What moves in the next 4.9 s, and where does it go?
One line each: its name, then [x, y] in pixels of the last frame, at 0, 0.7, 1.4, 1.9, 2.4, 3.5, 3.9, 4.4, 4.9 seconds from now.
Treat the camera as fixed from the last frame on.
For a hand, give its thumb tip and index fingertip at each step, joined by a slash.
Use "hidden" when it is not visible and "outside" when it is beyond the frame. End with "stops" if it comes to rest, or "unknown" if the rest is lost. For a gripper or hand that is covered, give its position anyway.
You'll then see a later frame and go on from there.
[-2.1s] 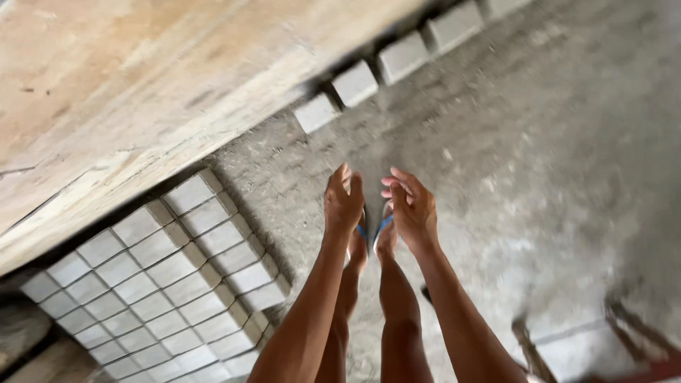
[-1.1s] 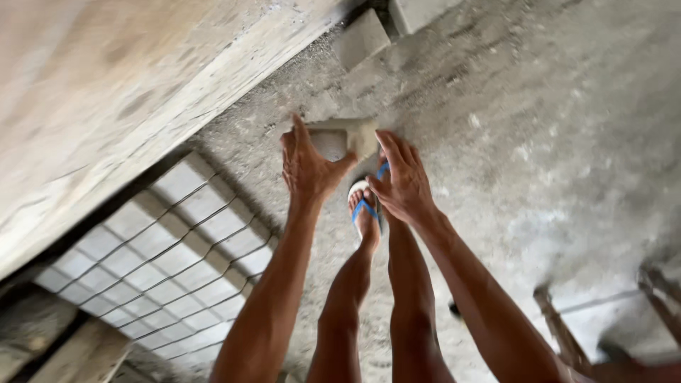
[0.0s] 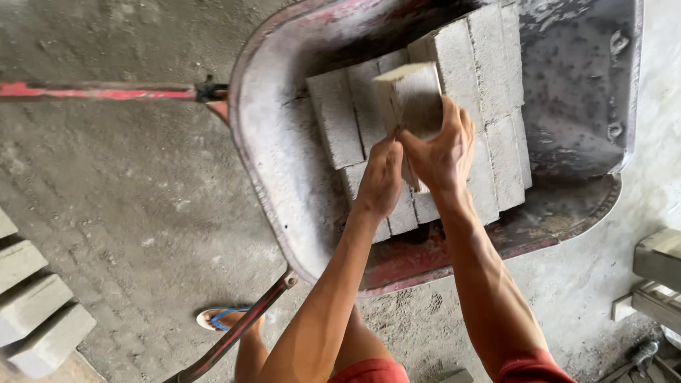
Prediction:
gray concrete brick: [410, 106] [433, 87] stops
gray concrete brick: [53, 340] [53, 340] [53, 340] [53, 340] [68, 350] [464, 163] [466, 155] [432, 164] [432, 164]
left hand: [411, 134]/[411, 121] [323, 157]/[329, 144] outside [15, 358]/outside outside [476, 179]/[461, 167] [475, 151]/[456, 153] [108, 288]/[138, 264] outside
right hand: [405, 143]/[436, 109] [357, 156]/[370, 136] outside outside/[2, 362] outside [467, 197]/[503, 170] [468, 163]/[512, 142] [160, 271]/[167, 246] outside

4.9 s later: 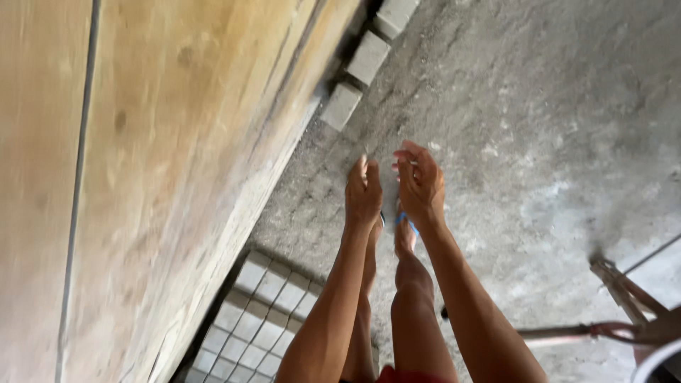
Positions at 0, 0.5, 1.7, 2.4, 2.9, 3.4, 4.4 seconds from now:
gray concrete brick: [340, 106] [340, 106] outside outside outside stops
gray concrete brick: [368, 57] [368, 57] [368, 57] [368, 57] [368, 57] [368, 57] [405, 45]
left hand: [375, 166]/[363, 162] [426, 72]/[358, 76] outside outside outside [397, 54]/[382, 64] [439, 10]/[382, 13]
right hand: [405, 162]/[405, 151] [471, 86]/[461, 84] outside outside outside [445, 9]/[437, 22] [443, 45]/outside

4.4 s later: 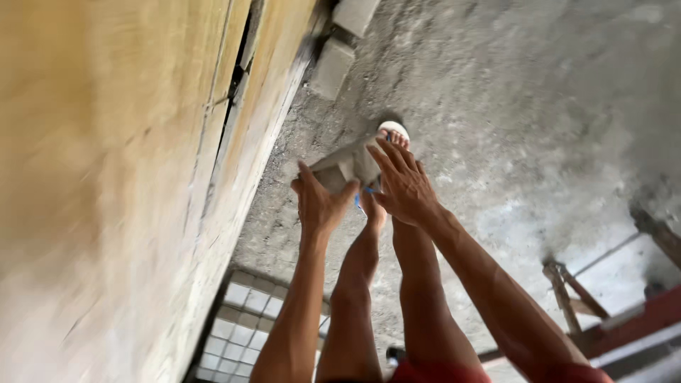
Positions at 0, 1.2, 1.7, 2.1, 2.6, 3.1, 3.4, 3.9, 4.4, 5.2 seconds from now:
gray concrete brick: [346, 167] outside outside [625, 379] [629, 358] stops
gray concrete brick: [332, 68] [332, 68] [332, 68] [332, 68] [332, 68] [332, 68] [332, 68] [332, 68] [510, 149] outside
left hand: [362, 189]/[303, 170] outside outside outside outside [569, 277]/[544, 250] [406, 173]/[393, 166] [356, 33]/[303, 60] [627, 219]/[585, 118] outside
right hand: [377, 202]/[371, 153] outside outside outside outside [587, 298]/[598, 265] [448, 174]/[446, 169] [381, 43]/[385, 50] [589, 217]/[650, 165] outside

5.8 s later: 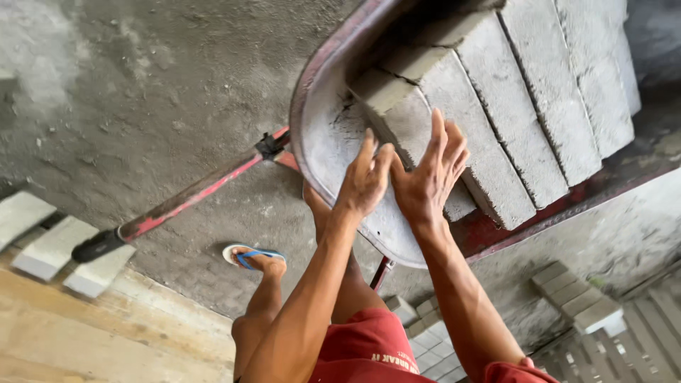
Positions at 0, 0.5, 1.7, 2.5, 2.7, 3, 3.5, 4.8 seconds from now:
gray concrete brick: [101, 268] [101, 268] [96, 229] [215, 260] [299, 246] [371, 234] [374, 218] hidden
left hand: [394, 155]/[375, 143] [97, 345]/[128, 311] [3, 297]/outside [88, 347]/[106, 309] [251, 326]/[257, 302] [361, 274]/[352, 267] [361, 244]/[352, 235] outside
right hand: [394, 154]/[438, 115] [90, 329]/[82, 325] [13, 318]/[18, 300] [177, 333]/[161, 313] [275, 313]/[285, 290] [356, 276]/[380, 257] [362, 244]/[381, 225] outside

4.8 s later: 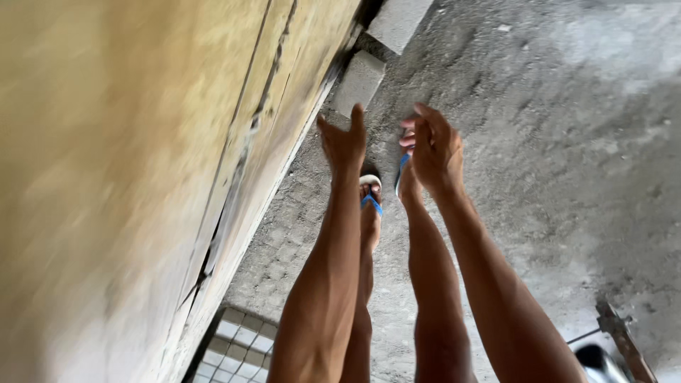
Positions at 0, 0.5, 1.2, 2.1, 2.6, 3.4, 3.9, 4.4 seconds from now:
gray concrete brick: [359, 84] [398, 58] [510, 244] outside outside outside hidden hidden
left hand: [363, 111]/[321, 123] [411, 77]/[339, 75] [526, 293]/[475, 191] outside outside outside/[305, 343] outside/[145, 347] [330, 339]/[325, 301]
right hand: [425, 126]/[415, 112] [470, 122]/[461, 102] [504, 277]/[538, 230] outside outside [349, 361]/[351, 320] [179, 342]/[182, 307] [459, 379]/[459, 327]

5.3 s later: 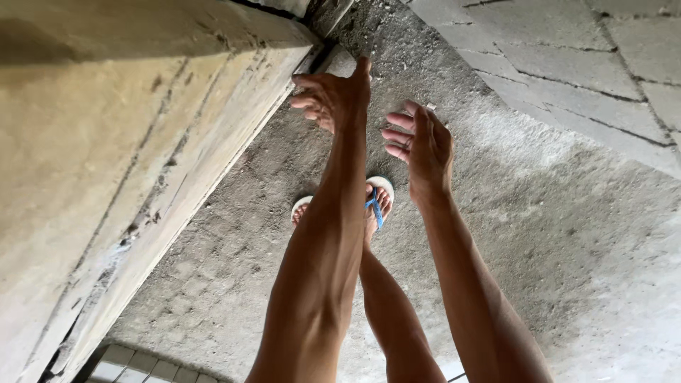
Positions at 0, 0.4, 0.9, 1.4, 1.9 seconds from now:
gray concrete brick: [338, 66] [312, 199] [442, 369] outside outside
left hand: [370, 66]/[308, 84] [317, 213]/[275, 196] outside/[404, 339] outside outside
right hand: [420, 116]/[403, 109] [347, 213]/[328, 175] outside/[478, 378] outside outside

